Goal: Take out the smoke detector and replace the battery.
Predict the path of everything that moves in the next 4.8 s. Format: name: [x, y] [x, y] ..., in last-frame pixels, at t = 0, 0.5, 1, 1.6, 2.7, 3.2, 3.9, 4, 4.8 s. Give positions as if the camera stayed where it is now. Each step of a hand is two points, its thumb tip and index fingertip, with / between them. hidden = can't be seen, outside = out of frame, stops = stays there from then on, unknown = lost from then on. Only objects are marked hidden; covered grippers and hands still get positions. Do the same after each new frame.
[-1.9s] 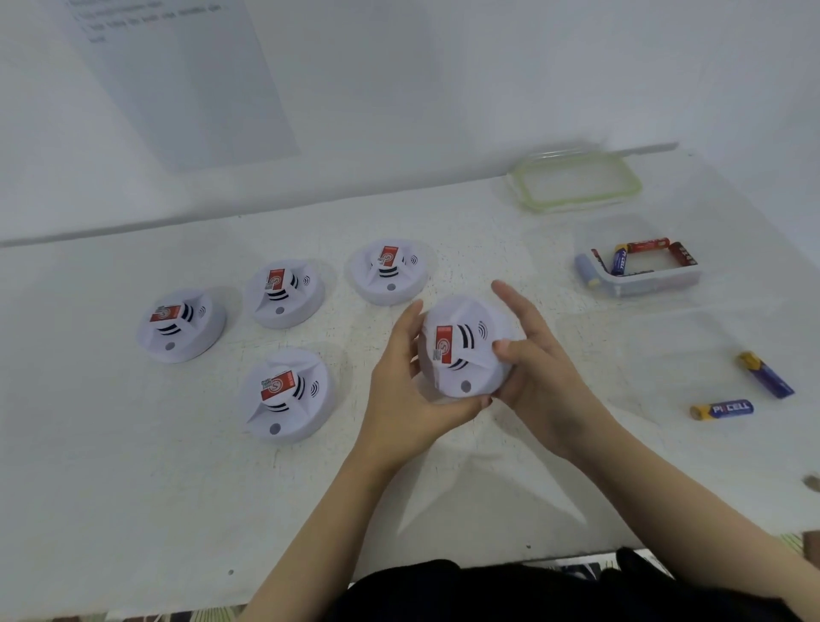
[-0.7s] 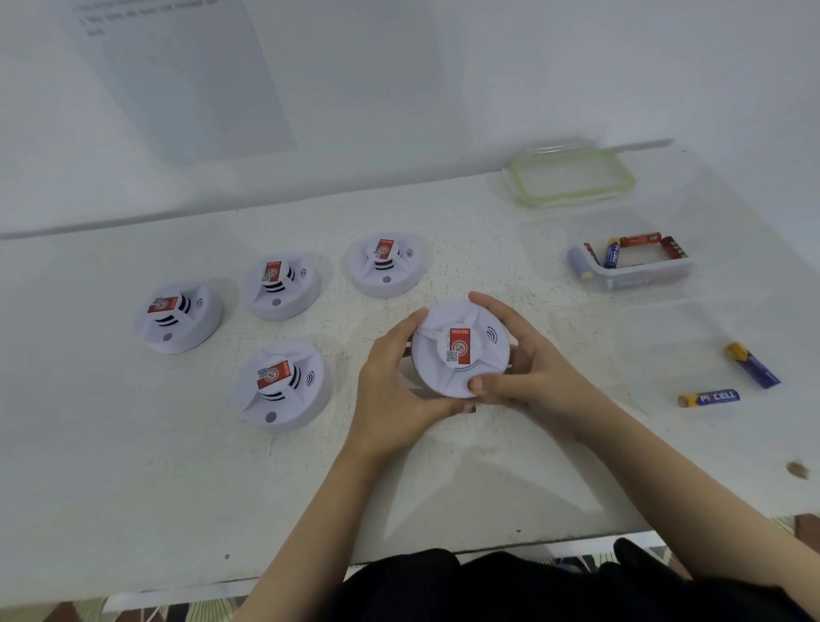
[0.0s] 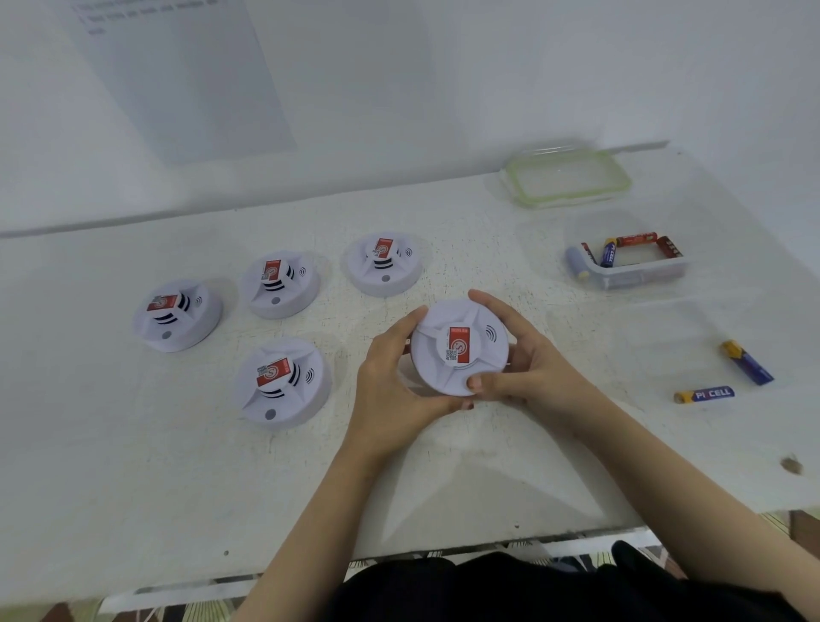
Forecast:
left hand: [477, 392]/[425, 310] [476, 393]/[424, 310] [474, 396]/[424, 310] [473, 395]/[426, 314] [470, 396]/[427, 310] [469, 395]/[426, 308] [470, 394]/[427, 310] [470, 395]/[428, 310] [473, 393]/[445, 327]
right hand: [469, 387]/[465, 300] [470, 385]/[466, 300] [482, 357]/[468, 298] [482, 360]/[469, 303] [484, 362]/[471, 302] [484, 361]/[472, 303] [482, 362]/[471, 303] [483, 362]/[471, 302] [468, 350]/[470, 315]

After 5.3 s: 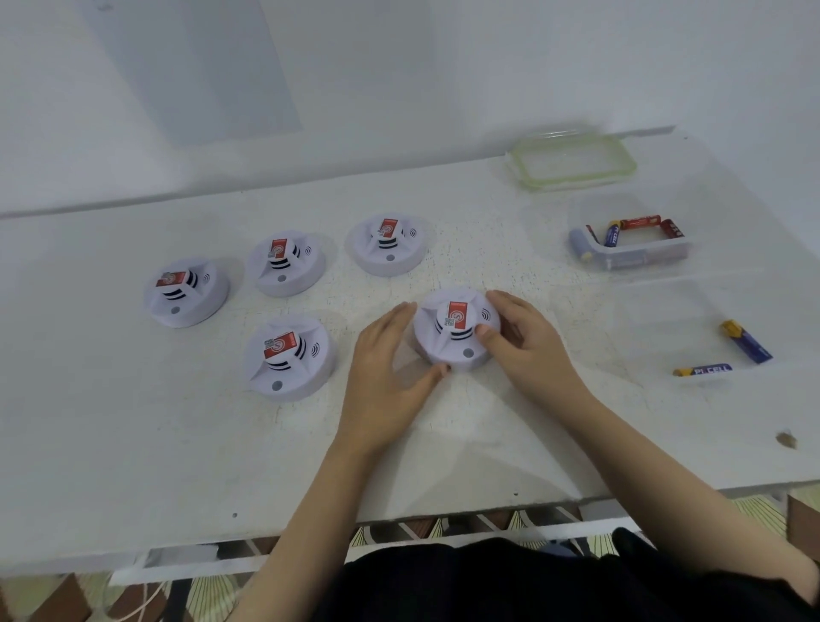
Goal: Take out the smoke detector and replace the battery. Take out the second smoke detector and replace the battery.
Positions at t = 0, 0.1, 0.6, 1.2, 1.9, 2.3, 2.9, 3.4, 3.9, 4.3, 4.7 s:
white round smoke detector: [288, 357] [288, 357] [288, 357] [304, 325] [367, 303] [375, 329] [383, 330] [384, 335] [390, 349] [389, 347] [368, 381]
white plastic mounting plate: hidden hidden hidden hidden hidden [390, 323] [386, 323] [387, 328] [395, 341] [392, 339] [369, 374]
left hand: [446, 360]/[416, 300] [404, 361]/[393, 327] [252, 415]/[234, 401] [246, 375]/[279, 351] [340, 332]/[322, 279] [375, 347]/[341, 260] [375, 384]/[347, 283] [376, 396]/[354, 287] [379, 409]/[364, 303] [400, 419]/[365, 295] [410, 434]/[342, 325]
right hand: [477, 326]/[479, 295] [480, 321]/[483, 292] [314, 382]/[314, 309] [290, 373]/[320, 272] [350, 360]/[352, 244] [363, 407]/[353, 251] [398, 391]/[370, 275] [392, 364]/[373, 286] [402, 377]/[360, 304] [397, 375]/[364, 300] [385, 412]/[340, 336]

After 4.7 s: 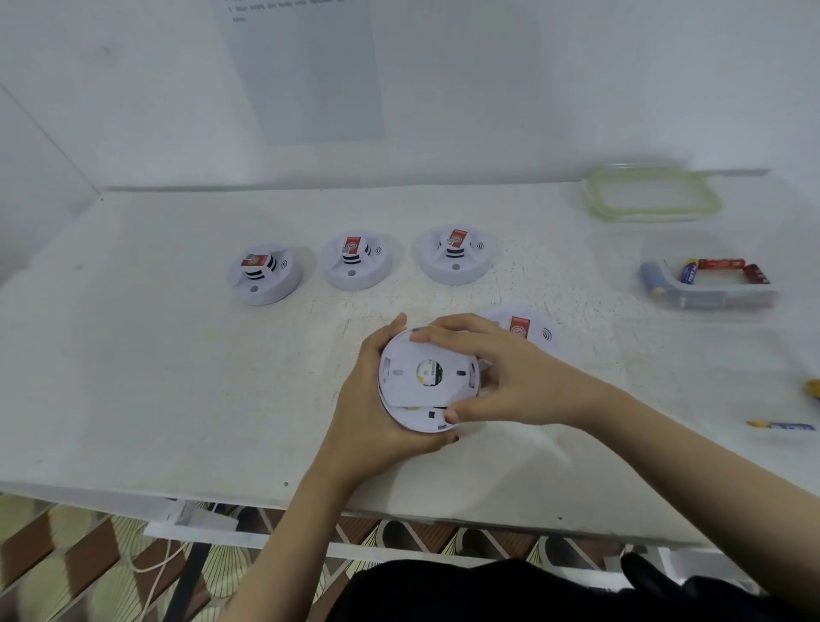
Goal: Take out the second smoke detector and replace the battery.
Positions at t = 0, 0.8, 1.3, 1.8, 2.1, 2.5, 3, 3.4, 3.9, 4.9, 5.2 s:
white round smoke detector: [429, 380] [430, 392] [418, 392] [358, 342] [430, 326] [528, 322] [668, 323] [742, 312] [750, 319] [808, 315] [809, 328]
white plastic mounting plate: [429, 373] [431, 389] [437, 373] [450, 419] stops
black Eveready AA battery: hidden hidden hidden [386, 335] [456, 319] [543, 322] [658, 326] [723, 311] [768, 316] [777, 382] [777, 382]
black Eveready AA battery: hidden hidden hidden [371, 339] [442, 322] [532, 322] [655, 325] [716, 312] [727, 320] [771, 317] [767, 332]
left hand: [463, 437]/[411, 324] [458, 439]/[429, 344] [451, 434]/[413, 337] [406, 397]/[339, 303] [476, 388]/[408, 278] [573, 389]/[501, 266] [714, 397]/[641, 264] [790, 386]/[710, 256] [805, 390]/[711, 272] outside/[769, 248] outside/[783, 264]
right hand: [441, 413]/[408, 333] [448, 418]/[398, 356] [445, 408]/[418, 337] [445, 429]/[419, 369] [479, 346]/[462, 276] [581, 324]/[552, 286] [691, 317]/[702, 293] [778, 322]/[779, 266] outside [819, 339]/[807, 241] outside/[791, 264]

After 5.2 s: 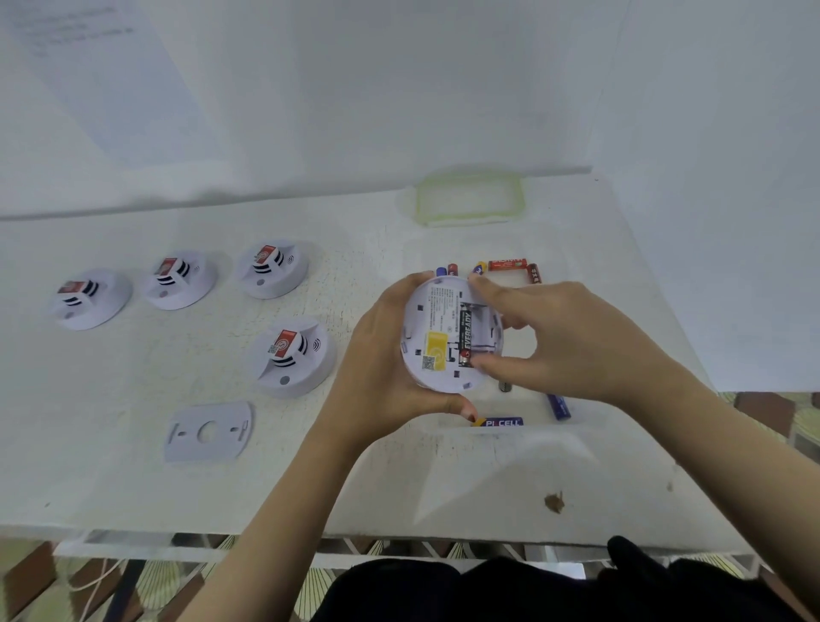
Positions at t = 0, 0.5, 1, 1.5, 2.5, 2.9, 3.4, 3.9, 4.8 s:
white round smoke detector: [450, 333] [454, 334] [433, 326] [416, 303] [430, 234] [429, 226] [440, 221] [443, 225] [429, 224]
black Eveready AA battery: [465, 335] [474, 334] [464, 339] [521, 399] stops
orange-red AA battery: [507, 264] [507, 264] [507, 264] [507, 264] [503, 281] [496, 229] [470, 202] [470, 220] [452, 222]
left hand: [485, 408]/[440, 274] [486, 409]/[447, 277] [475, 396]/[419, 270] [454, 352]/[395, 264] [466, 272]/[408, 198] [465, 264]/[408, 194] [476, 254]/[418, 186] [477, 260]/[420, 186] [460, 260]/[405, 191]
right hand: [470, 356]/[463, 271] [491, 361]/[471, 285] [465, 356]/[452, 320] [510, 374]/[494, 371] [503, 263]/[503, 266] [503, 214]/[498, 217] [474, 190]/[477, 179] [472, 210]/[462, 192] [501, 217]/[489, 213]

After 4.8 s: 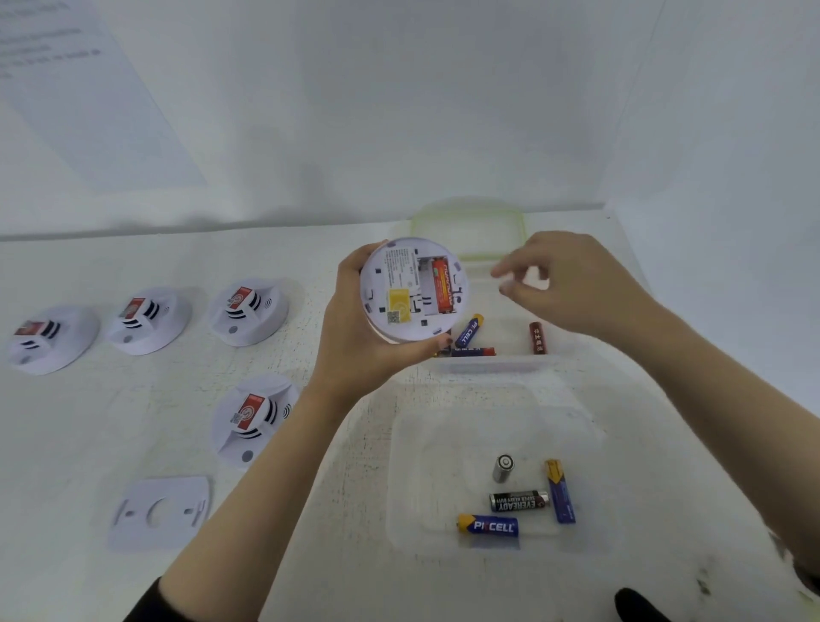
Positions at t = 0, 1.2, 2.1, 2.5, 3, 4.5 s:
white round smoke detector: [414, 290] [415, 292] [412, 313] [374, 339] [267, 391] outside
white plastic mounting plate: [160, 513] [160, 513] [160, 513] [160, 513] [160, 513] [177, 519]
orange-red AA battery: [442, 285] [443, 287] [445, 305] [404, 331] [285, 385] outside
dark red AA battery: [537, 337] [495, 273] [429, 312] [391, 336] [285, 387] [17, 496]
left hand: [449, 335]/[388, 249] [452, 337]/[391, 254] [452, 362]/[383, 267] [414, 391]/[339, 286] [320, 451]/[236, 327] [27, 557]/outside
right hand: [500, 276]/[486, 270] [499, 271]/[485, 248] [432, 339]/[454, 229] [400, 362]/[396, 262] [298, 416]/[278, 319] [114, 573]/[139, 484]

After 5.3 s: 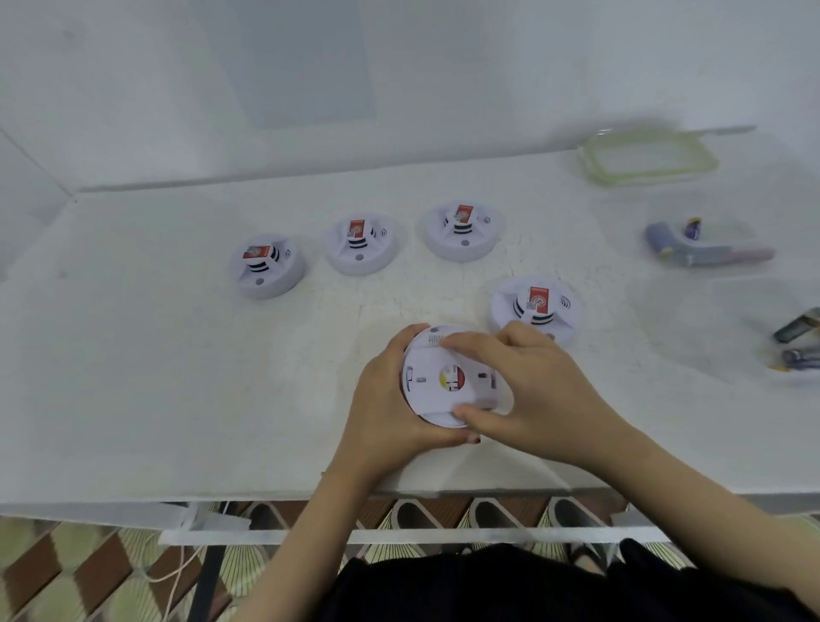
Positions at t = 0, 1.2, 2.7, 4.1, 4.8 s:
white round smoke detector: [450, 377] [449, 378] [445, 377] [447, 351] [445, 356]
left hand: [471, 434]/[440, 336] [464, 436]/[440, 327] [456, 424]/[438, 336] [468, 399]/[416, 307] [467, 396]/[414, 318]
right hand: [456, 408]/[445, 340] [464, 405]/[451, 339] [443, 404]/[459, 343] [468, 365]/[470, 300] [453, 401]/[461, 313]

